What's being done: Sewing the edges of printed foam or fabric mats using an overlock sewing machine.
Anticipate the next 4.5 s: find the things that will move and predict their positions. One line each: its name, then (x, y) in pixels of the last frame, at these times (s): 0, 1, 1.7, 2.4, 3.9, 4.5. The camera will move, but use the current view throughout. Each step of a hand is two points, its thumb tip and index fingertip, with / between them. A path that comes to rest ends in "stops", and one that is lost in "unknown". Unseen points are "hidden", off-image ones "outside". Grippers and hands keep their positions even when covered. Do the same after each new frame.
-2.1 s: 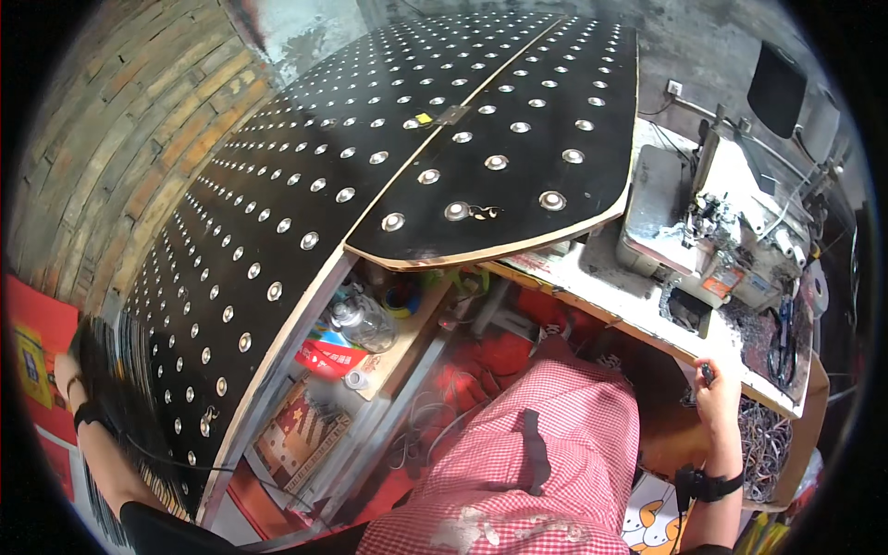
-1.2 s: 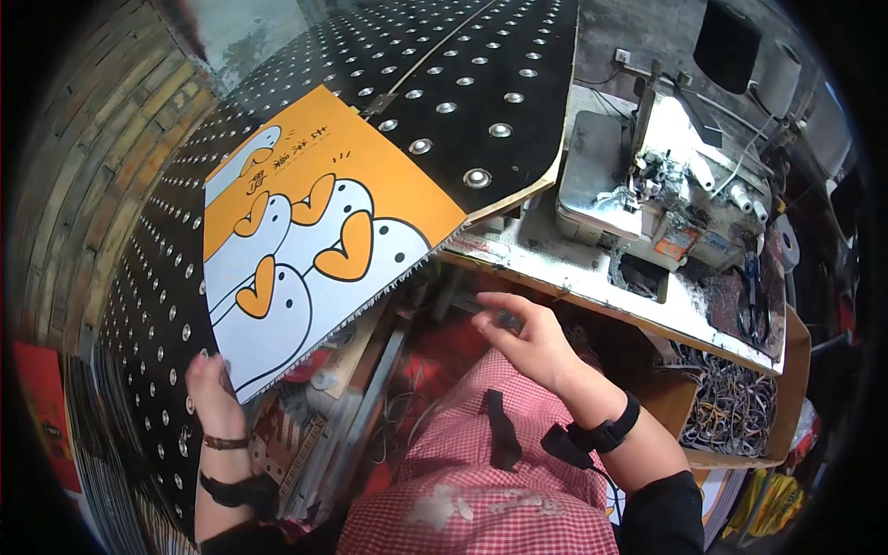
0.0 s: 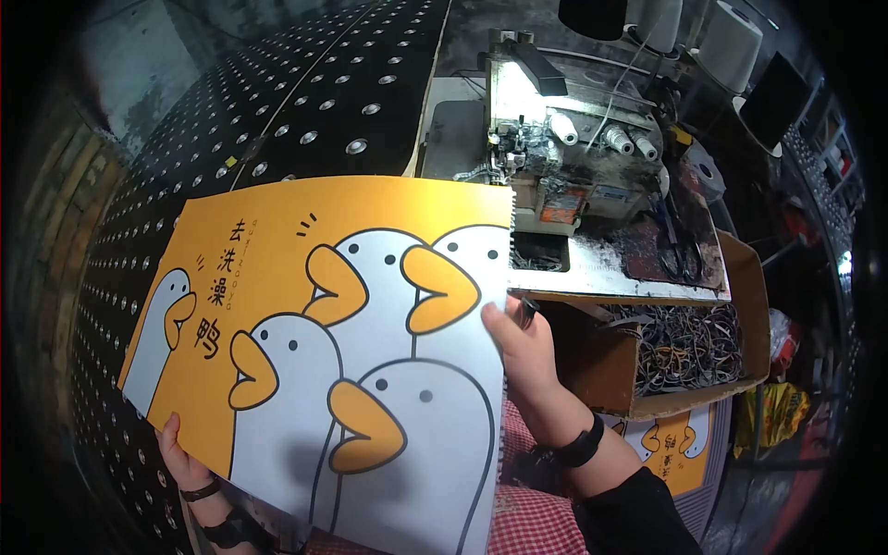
orange duck-print mat: (298, 333) (316, 244) (342, 153) (292, 142) (336, 311) (362, 250)
small dark thread snips: (526, 312) (530, 334) (534, 274) (463, 266) (511, 272) (509, 340)
left hand: (173, 415)/(176, 396) (175, 318)/(187, 308) (212, 217)/(213, 201) (191, 190)/(182, 174) (203, 474)/(212, 411) (168, 412)/(184, 372)
right hand: (487, 308)/(473, 301) (489, 327)/(491, 295) (504, 267)/(503, 257) (436, 255)/(442, 216) (486, 262)/(497, 227) (476, 329)/(498, 278)

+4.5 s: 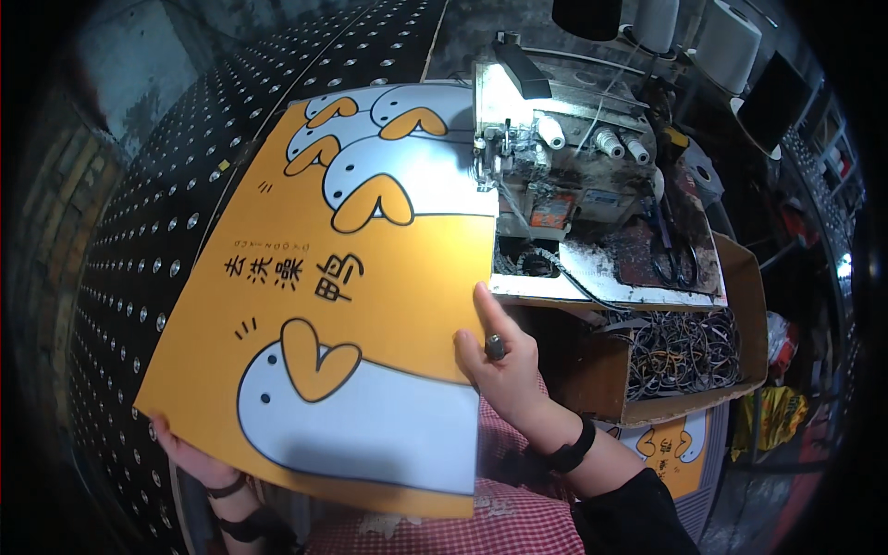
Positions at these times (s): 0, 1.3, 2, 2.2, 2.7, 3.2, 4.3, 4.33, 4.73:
orange duck-print mat: (347, 257) (375, 128) (305, 153) (287, 243) (295, 302) (314, 272) (351, 140) (351, 137) (320, 122)
small dark thread snips: (494, 347) (516, 269) (518, 269) (526, 233) (497, 240) (509, 256) (511, 244) (511, 241) (488, 257)
left hand: (162, 413)/(177, 374) (234, 185)/(236, 172) (201, 288)/(208, 236) (168, 331)/(192, 302) (175, 411)/(179, 376) (192, 368)/(196, 346) (244, 194)/(248, 180) (247, 195)/(249, 179) (231, 155)/(217, 144)
right hand: (461, 336)/(483, 285) (492, 259)/(494, 250) (495, 252)/(503, 225) (491, 216)/(494, 188) (463, 245)/(474, 210) (474, 255)/(486, 221) (492, 242)/(492, 232) (493, 239)/(493, 228) (464, 247)/(471, 221)

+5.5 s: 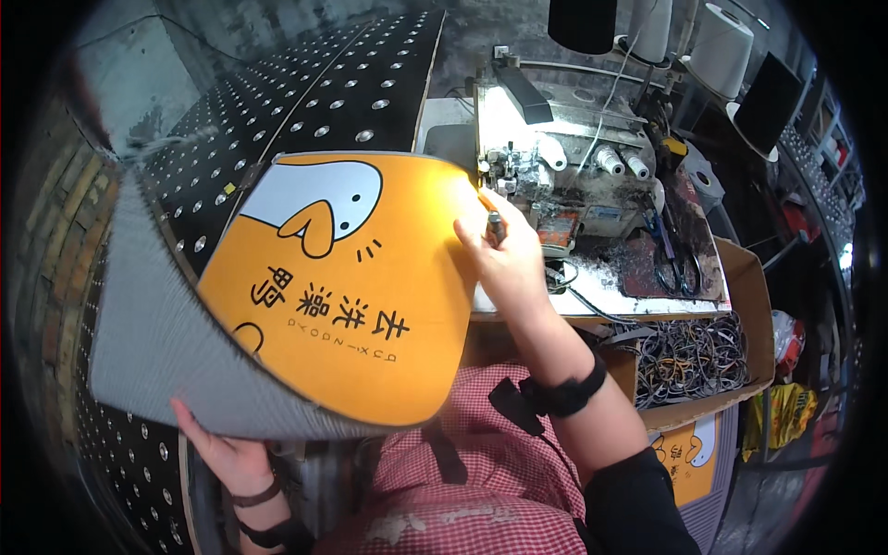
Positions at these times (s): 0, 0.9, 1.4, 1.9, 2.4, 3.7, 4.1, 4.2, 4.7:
orange duck-print mat: (305, 319) (339, 320) (360, 277) (362, 221) (375, 171) (357, 126) (342, 124) (347, 124) (357, 123)
small dark thread snips: (495, 226) (502, 317) (508, 344) (517, 368) (526, 363) (498, 311) (462, 231) (449, 220) (445, 219)
left hand: (173, 408)/(192, 376) (231, 466)/(245, 408) (185, 430)/(206, 384) (226, 352)/(226, 325) (248, 251)/(240, 230) (272, 159)/(262, 121) (411, 188)/(420, 184) (414, 198)/(422, 189) (418, 202)/(417, 194)
right hand: (461, 227)/(482, 198) (475, 314)/(489, 272) (478, 337)/(492, 292) (477, 359)/(490, 317) (490, 345)/(490, 315) (485, 325)/(488, 309) (469, 226)/(446, 252) (463, 200)/(441, 241) (456, 204)/(437, 238)

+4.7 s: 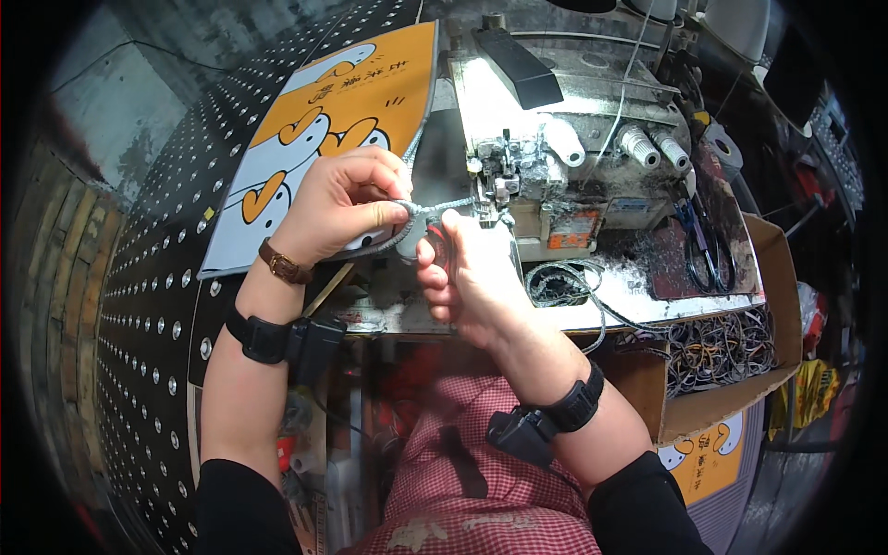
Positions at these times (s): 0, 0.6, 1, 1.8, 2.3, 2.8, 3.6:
orange duck-print mat: (319, 128) (318, 130) (264, 166) (222, 296) (800, 468) (674, 454) (668, 454)
small dark thread snips: (437, 233) (427, 230) (341, 245) (477, 415) (761, 539) (685, 504) (663, 515)
left hand: (402, 217)/(399, 207) (396, 214)/(395, 204) (290, 256)/(291, 240) (201, 476)/(183, 445) (645, 540)/(655, 525) (425, 420)/(434, 389) (372, 412)/(377, 390)
right hand: (450, 213)/(430, 259) (449, 210)/(422, 260) (358, 248)/(360, 245) (427, 389)/(348, 339) (762, 523)/(772, 516) (674, 501)/(676, 499) (656, 510)/(658, 509)

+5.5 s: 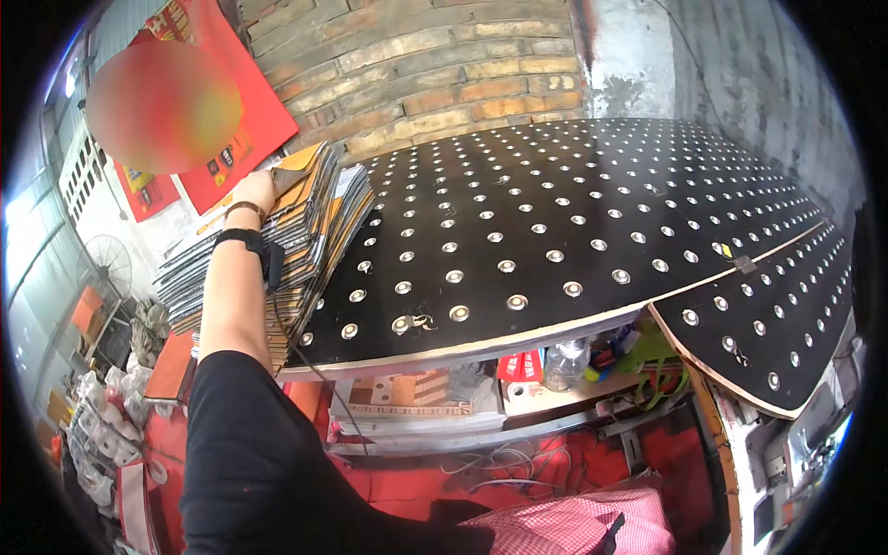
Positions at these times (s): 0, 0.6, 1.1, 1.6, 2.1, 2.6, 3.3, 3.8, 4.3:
orange duck-print mat: (271, 183) (334, 216) (632, 363) (693, 414) (699, 411) (735, 389) (779, 354) (782, 318) (769, 377)
small dark thread snips: hidden (710, 480) (712, 459) (754, 517) (770, 506) (734, 542) (751, 533) (773, 501) (728, 462)
left hand: (280, 189)/(269, 184) (421, 195)/(417, 190) (497, 533)/(519, 535) (549, 358)/(559, 344) (544, 338)/(556, 327) (600, 307)/(611, 294) (683, 267)/(686, 263) (720, 255)/(721, 246) (674, 384)/(684, 342)

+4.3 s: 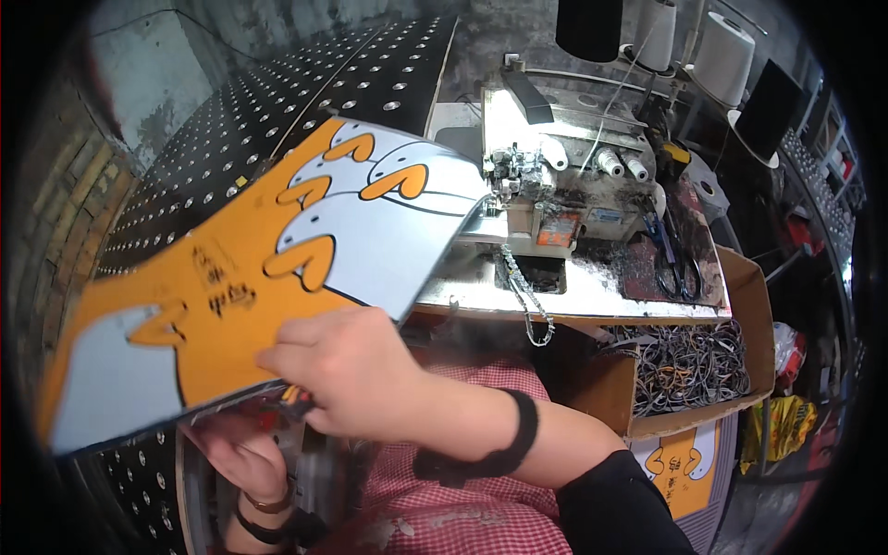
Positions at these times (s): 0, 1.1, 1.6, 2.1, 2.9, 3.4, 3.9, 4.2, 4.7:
orange duck-print mat: (271, 271) (337, 351) (349, 304) (358, 239) (380, 161) (384, 122) (305, 271) (306, 304) (322, 302)
small dark thread snips: (296, 400) (511, 266) (504, 308) (505, 375) (522, 301) (501, 261) (527, 245) (494, 245) (512, 255)
left hand: (195, 412)/(183, 364) (217, 485)/(247, 434) unknown
right hand: (293, 385)/(288, 347) (484, 269)/(492, 238) (477, 303)/(494, 265) (470, 364)/(480, 326) (496, 293)/(498, 286) (490, 254)/(497, 229) (494, 228)/(490, 211) (459, 254)/(473, 225) (480, 257)/(490, 230)

